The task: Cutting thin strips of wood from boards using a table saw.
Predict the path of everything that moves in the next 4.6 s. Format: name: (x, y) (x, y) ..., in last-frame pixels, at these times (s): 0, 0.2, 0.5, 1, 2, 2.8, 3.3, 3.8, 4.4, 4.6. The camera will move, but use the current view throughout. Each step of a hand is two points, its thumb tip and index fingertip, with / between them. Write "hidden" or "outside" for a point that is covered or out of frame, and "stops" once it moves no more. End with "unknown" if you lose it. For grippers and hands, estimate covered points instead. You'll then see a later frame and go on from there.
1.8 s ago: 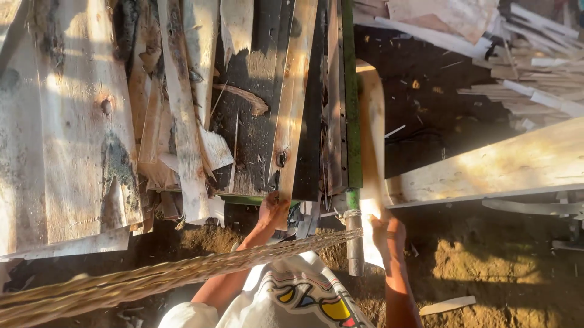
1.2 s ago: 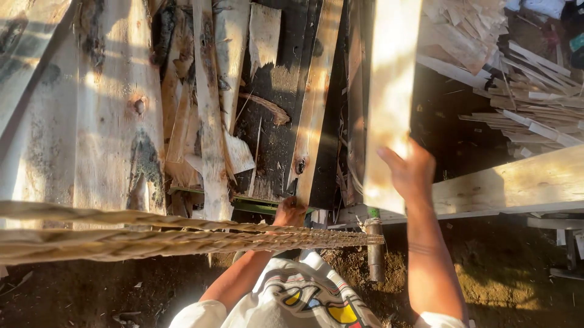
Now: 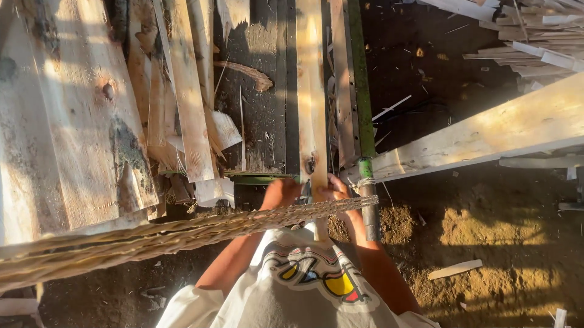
long wood strip with dark knot: (311, 105) (312, 104) (300, 106) (302, 88) (302, 92) (310, 95) (315, 98) (315, 103) (317, 106) (316, 110)
green cutter blade lever with metal handle: (362, 114) (362, 114) (362, 114) (362, 114) (362, 114) (363, 106) (361, 112) (348, 120) (346, 121) (350, 118)
left hand: (298, 178)/(296, 179) (296, 144)/(291, 142) (299, 121)/(301, 116) (305, 134)/(305, 123) (303, 158)/(289, 138) (305, 166)/(295, 143) (311, 161)/(300, 139) stops
right hand: (331, 192)/(322, 174) (330, 193)/(332, 177) (324, 203)/(328, 186) (327, 211)/(326, 195) (361, 194)/(346, 185) (355, 211)/(365, 179) (353, 211)/(361, 181) (343, 209)/(356, 189) (344, 211)/(360, 185) (349, 211)/(361, 188)

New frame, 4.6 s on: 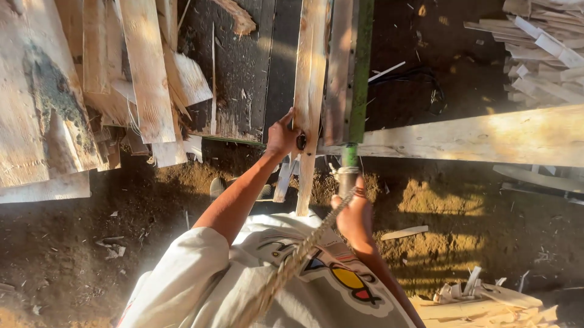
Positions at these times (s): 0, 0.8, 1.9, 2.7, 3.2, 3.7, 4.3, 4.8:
long wood strip with dark knot: (310, 77) (306, 68) (275, 66) (278, 46) (279, 28) (248, 40) (168, 55) (152, 61)
green cutter blade lever with metal handle: (358, 100) (379, 95) (379, 95) (379, 95) (379, 95) (379, 95) (377, 94) (365, 96)
left hand: (298, 131)/(292, 108) (291, 132)/(291, 123) (291, 100)/(288, 97) (288, 107)/(287, 106) (287, 56)/(291, 57) outside (241, 74)/(239, 73) (234, 72)/(228, 69)
right hand: (334, 198)/(350, 175) (346, 194)/(335, 173) (326, 194)/(315, 178) (314, 169)/(308, 158) (301, 183)/(302, 168) (318, 166)/(318, 157) (363, 199)/(368, 156) (334, 195)/(355, 162)

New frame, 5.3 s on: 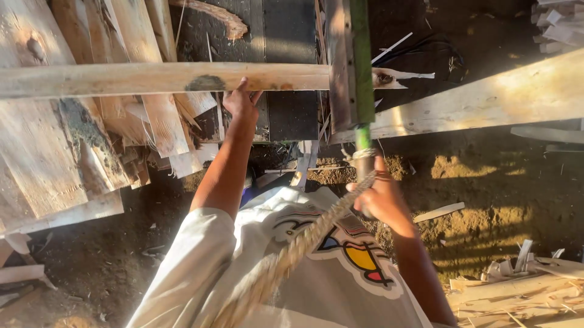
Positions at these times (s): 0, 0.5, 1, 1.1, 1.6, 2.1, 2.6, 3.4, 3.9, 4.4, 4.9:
long wood strip with dark knot: (173, 78) (164, 79) (225, 62) (246, 64) (249, 74) (232, 82) (227, 82) (207, 75) (45, 72) (46, 78) (46, 78)
pale wood strip with orange stains: (141, 50) (141, 50) (141, 50) (141, 50) (141, 50) (141, 50) (141, 50) (141, 50) (141, 50) (117, 30) (146, 45)
green cutter blade lever with metal handle: (362, 82) (338, 101) (353, 87) (355, 89) (358, 91) (362, 91) (363, 94) (362, 90) (351, 83) (333, 79) (341, 84)
left hand: (244, 78)/(239, 77) (243, 80)/(236, 78) (257, 109)/(257, 105) (260, 119)/(258, 113) (258, 125)/(249, 114) (243, 116)/(254, 101) (236, 123)/(248, 114) (234, 133)/(229, 123) (152, 123)/(158, 116) (180, 126)/(156, 118) (180, 132)/(178, 116)
right hand: (349, 186)/(359, 155) (330, 185)/(335, 165) (350, 188)/(349, 169) (349, 185)/(349, 170) (346, 181)/(348, 166) (349, 181)/(349, 167) (351, 182)/(351, 165) (346, 180)/(350, 165) (343, 174)/(347, 157) (342, 182)/(353, 171) (347, 186)/(352, 167)

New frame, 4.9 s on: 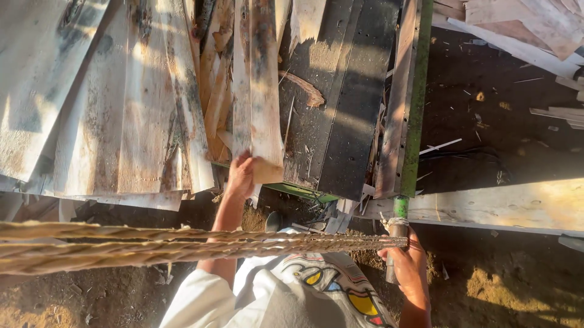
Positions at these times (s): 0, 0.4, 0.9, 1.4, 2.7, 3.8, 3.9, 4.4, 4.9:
pale wood strip with orange stains: (265, 91) (279, 95) (300, 112) (310, 124) (233, 121) (264, 146) (274, 150) (296, 155) (308, 144)
green cutter blade lever with metal handle: (412, 146) (417, 147) (421, 153) (421, 153) (421, 153) (412, 163) (410, 163) (403, 167) (399, 168)
left hand: (256, 157)/(258, 146) (280, 165)/(280, 153) (310, 207)/(312, 190) (302, 133)/(309, 131) (240, 126)/(230, 117) (247, 147)/(246, 146) (269, 153)/(270, 149) (291, 152)/(292, 152) (322, 144)/(321, 146)
right hand: (388, 242)/(394, 226) (395, 240)/(396, 223) (351, 220)/(343, 212) (346, 240)/(348, 243) (358, 225)/(355, 217) (380, 249)/(387, 225) (379, 245)/(383, 227) (370, 243)/(376, 231) (371, 247)/(384, 229)

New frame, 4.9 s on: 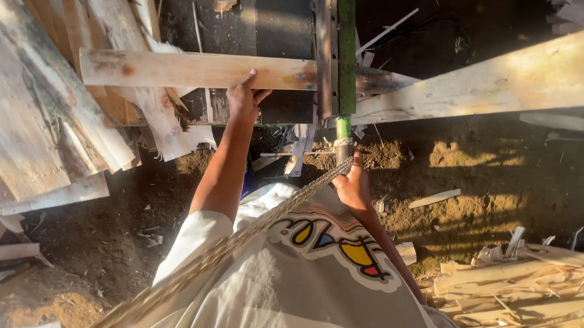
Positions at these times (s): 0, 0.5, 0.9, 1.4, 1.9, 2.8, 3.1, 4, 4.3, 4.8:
pale wood strip with orange stains: (242, 72) (238, 77) (201, 85) (187, 80) (102, 80) (88, 66) stops
green cutter blade lever with metal handle: (346, 77) (355, 67) (336, 91) (334, 59) (343, 71) (328, 49) stops
short wood strip with dark stains: hidden hidden hidden hidden hidden (360, 77) (358, 70) (352, 42) outside outside
left hand: (254, 69)/(256, 70) (245, 73)/(247, 75) (247, 75)/(247, 76) (226, 99)/(214, 93) (126, 88)/(104, 69) (259, 77)/(250, 63) (273, 77)/(258, 59) (264, 84)/(250, 67) (255, 85)/(244, 67) (301, 47)/(307, 31)
right hand: (336, 173)/(347, 149) (352, 176)/(353, 150) (328, 173)/(334, 152) (326, 167)/(329, 151) (330, 167)/(333, 145) (317, 116)/(316, 105) (308, 98)/(304, 91) (329, 81)/(328, 75) (359, 76)/(362, 69) (348, 71)/(348, 63)

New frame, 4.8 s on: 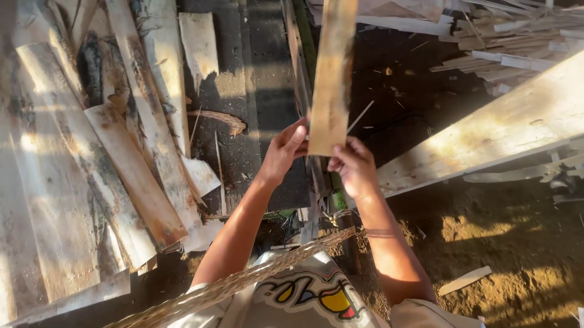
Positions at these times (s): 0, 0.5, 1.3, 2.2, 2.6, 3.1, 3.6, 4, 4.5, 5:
green cutter blade lever with metal handle: (330, 178) (330, 178) (330, 178) (330, 178) (330, 178) (341, 144) (332, 150) (343, 144) (332, 155) (339, 148)
short wood strip with dark stains: (333, 75) (272, 107) (288, 134) (234, 143) (187, 153) (254, 151) (288, 149) (290, 148) (247, 150) (260, 163)
left hand: (303, 131)/(306, 121) (277, 164)/(276, 152) (276, 187)/(273, 174) (211, 123)/(203, 120) (175, 152)/(165, 148) (231, 155)/(227, 153) (254, 156)/(251, 154) (253, 154)/(252, 153) (249, 156)/(247, 155) (258, 164)/(256, 161)
right hand: (341, 146)/(341, 140) (345, 169)/(346, 157) (297, 205)/(297, 201) (349, 199)/(341, 201) (346, 175)/(348, 172) (350, 230)/(357, 186) (334, 228)/(343, 195) (343, 228)/(357, 187) (341, 234)/(347, 209) (342, 224)/(347, 193)

